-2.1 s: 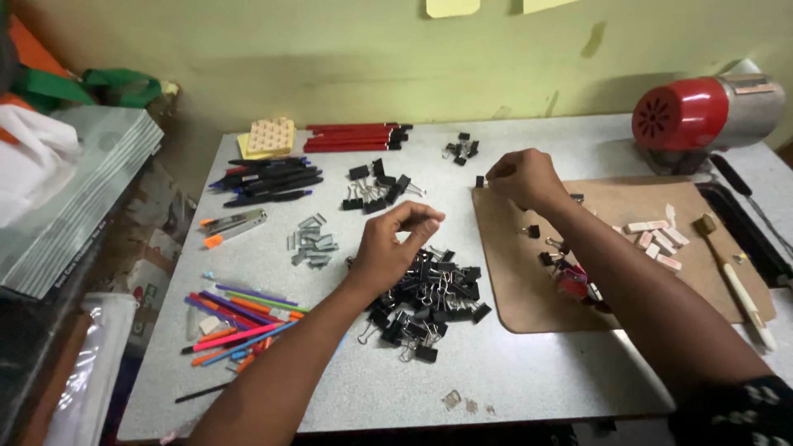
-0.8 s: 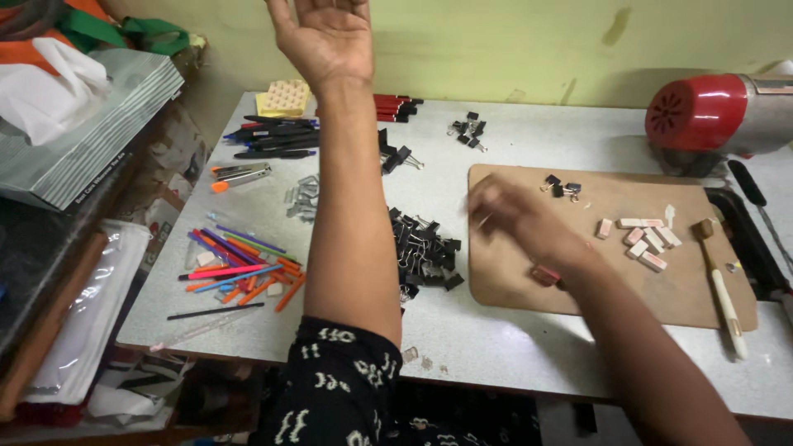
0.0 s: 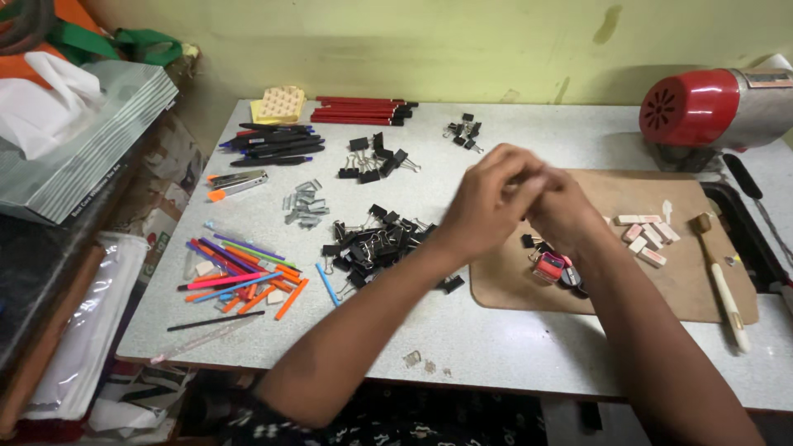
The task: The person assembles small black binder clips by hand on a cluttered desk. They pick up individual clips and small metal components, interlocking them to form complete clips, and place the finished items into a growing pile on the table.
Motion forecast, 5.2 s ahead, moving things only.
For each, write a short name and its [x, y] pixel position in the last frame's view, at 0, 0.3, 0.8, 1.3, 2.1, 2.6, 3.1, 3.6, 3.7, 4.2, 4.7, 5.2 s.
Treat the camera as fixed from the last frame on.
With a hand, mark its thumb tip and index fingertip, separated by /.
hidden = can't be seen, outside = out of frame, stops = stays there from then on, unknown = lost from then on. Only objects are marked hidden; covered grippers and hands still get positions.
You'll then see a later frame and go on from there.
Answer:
small black binder clip: hidden [474, 200] [461, 195] [461, 199] [472, 207] [464, 198] [461, 201] [461, 199] [461, 199] [467, 203] [463, 200] [464, 187]
left hand: [540, 181]/[544, 172] [474, 208]/[490, 183] [467, 206]/[468, 185] [467, 208]/[469, 190] [464, 208]/[465, 204] [463, 202]/[461, 193] [463, 207]/[457, 198] [460, 200]/[458, 198] [460, 201]/[458, 198] [468, 208]/[464, 200] [471, 211]/[466, 195] [461, 193]/[472, 169]
right hand: [517, 187]/[507, 172] [490, 200]/[486, 187] [486, 198]/[483, 189] [485, 202]/[482, 193] [484, 209]/[479, 200] [477, 210]/[472, 202] [474, 206]/[466, 195] [472, 212]/[468, 201] [472, 213]/[467, 202] [476, 215]/[474, 207] [473, 209]/[478, 203] [477, 197]/[482, 192]

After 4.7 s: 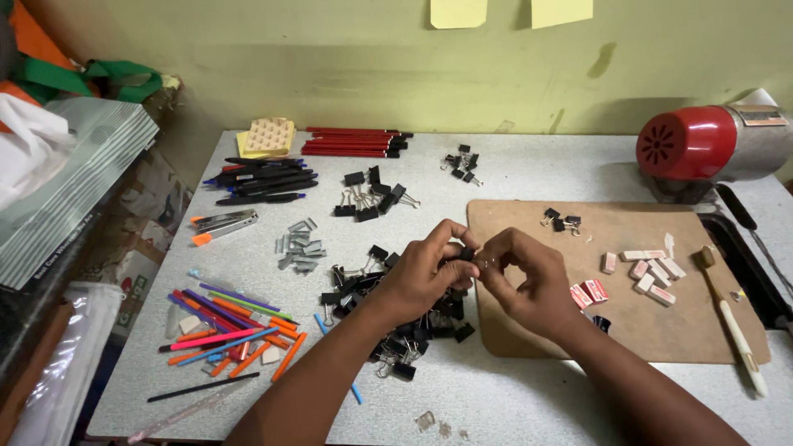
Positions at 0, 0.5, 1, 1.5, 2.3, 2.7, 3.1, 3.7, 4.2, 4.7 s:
small black binder clip: [470, 255] [470, 242] [476, 266] [485, 282] [485, 261] [474, 241] [479, 235] [467, 243] [461, 227] [461, 184]
left hand: [478, 267]/[471, 248] [469, 249]/[478, 223] [475, 266]/[480, 230] [486, 287]/[483, 221] [481, 264]/[484, 249] [471, 253]/[469, 238] [470, 252]/[476, 224] [472, 249]/[460, 245] [464, 252]/[445, 220] [475, 294]/[451, 286]
right hand: [482, 266]/[487, 260] [485, 252]/[490, 246] [489, 269]/[487, 263] [489, 288]/[476, 271] [490, 265]/[491, 257] [490, 251]/[494, 246] [489, 248]/[491, 243] [485, 258]/[481, 250] [486, 230]/[483, 224] [503, 201]/[500, 192]

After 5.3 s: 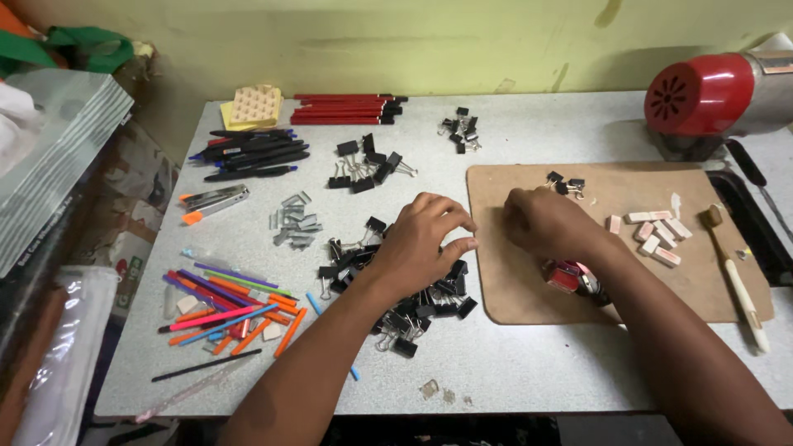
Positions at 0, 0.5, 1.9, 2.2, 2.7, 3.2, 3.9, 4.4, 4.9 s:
small black binder clip: hidden hidden [480, 225] [487, 225] [486, 225] [483, 229] [492, 227] [487, 231] [485, 243]
left hand: [475, 245]/[468, 230] [472, 239]/[470, 226] [482, 237]/[478, 223] [474, 234]/[476, 227] [476, 232]/[475, 227] [471, 237]/[468, 233] [487, 242]/[488, 228] [488, 243]/[498, 219] [486, 260]/[489, 228]
right hand: [511, 225]/[517, 215] [513, 225]/[521, 214] [493, 222]/[487, 209] [497, 220]/[488, 214] [499, 221]/[489, 216] [496, 218]/[488, 217] [491, 219]/[490, 211] [487, 220]/[494, 198] [481, 228]/[486, 203]

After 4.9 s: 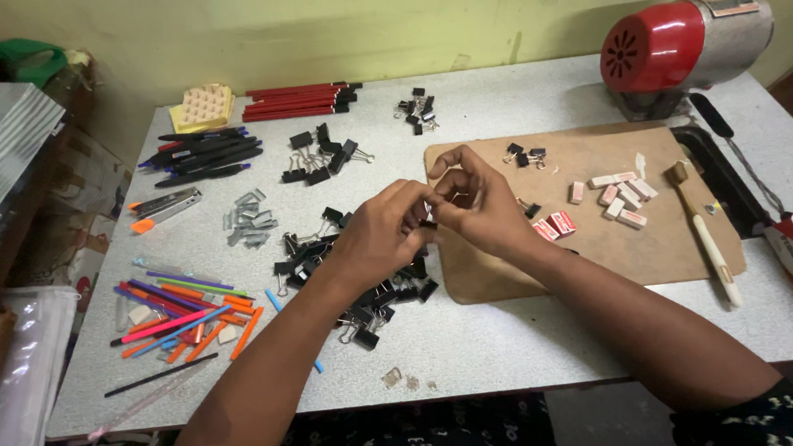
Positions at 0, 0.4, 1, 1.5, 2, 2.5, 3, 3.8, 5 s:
small black binder clip: [429, 218] [433, 212] [428, 209] [418, 219] [423, 212] [428, 195] [419, 128] hidden hidden
small black binder clip: [532, 211] [532, 211] [532, 211] [532, 211] [532, 211] hidden hidden [444, 187] [441, 192]
left hand: [436, 236]/[436, 203] [421, 223]/[419, 213] [436, 221]/[421, 206] [430, 231]/[416, 206] [424, 221]/[414, 217] [421, 182]/[414, 182] [418, 113]/[409, 116] [446, 199]/[437, 186] [443, 208]/[438, 199]
right hand: [431, 203]/[434, 178] [438, 200]/[444, 172] [438, 199]/[438, 193] [419, 234]/[413, 213] [426, 217]/[432, 204] [492, 187]/[491, 175] [543, 215]/[542, 210] [456, 180]/[448, 175] [454, 182]/[443, 178]

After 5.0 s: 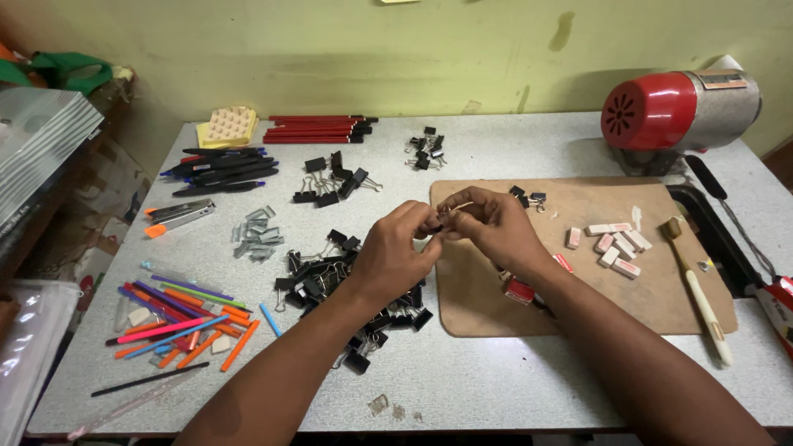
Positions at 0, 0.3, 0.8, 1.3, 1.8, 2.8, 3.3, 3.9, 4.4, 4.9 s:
small black binder clip: [440, 223] [444, 224] [451, 232] [448, 235] [437, 214] [425, 198] [432, 219] [433, 218] [436, 221] [418, 202]
left hand: [441, 238]/[436, 229] [446, 239]/[439, 230] [456, 245]/[450, 224] [457, 247]/[449, 220] [439, 226]/[434, 212] [425, 206]/[422, 195] [433, 219]/[425, 216] [429, 206]/[433, 204] [437, 220]/[432, 218] [400, 194]/[410, 189]
right hand: [453, 215]/[443, 210] [454, 218]/[452, 212] [464, 220]/[463, 219] [455, 222]/[453, 220] [459, 206]/[452, 202] [441, 226]/[447, 204] [444, 230]/[440, 215] [446, 224]/[448, 209] [443, 225]/[449, 216] [518, 257]/[519, 247]

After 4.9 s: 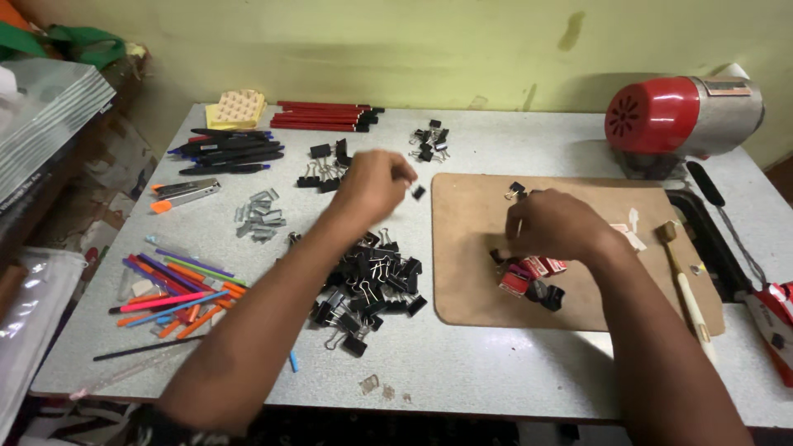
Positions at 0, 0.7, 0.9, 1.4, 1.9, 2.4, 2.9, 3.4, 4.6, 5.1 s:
small black binder clip: [496, 255] hidden hidden hidden hidden [474, 220] [457, 209] [437, 200] hidden [460, 200]
left hand: [401, 184]/[411, 180] [406, 133]/[408, 131] [449, 181]/[448, 175] [458, 235]/[463, 228] [452, 232]/[451, 224] [460, 225]/[460, 218] [451, 207]/[450, 207] [446, 202]/[448, 187] [447, 215]/[472, 182] [444, 196]/[450, 180]
right hand: [514, 250]/[515, 241] [507, 271]/[510, 247] [507, 266]/[508, 244] [494, 255]/[491, 236] [484, 239]/[494, 227] [487, 224]/[487, 203] [466, 208]/[468, 201] [467, 201]/[455, 191] [474, 206]/[472, 199] [465, 199]/[457, 193]

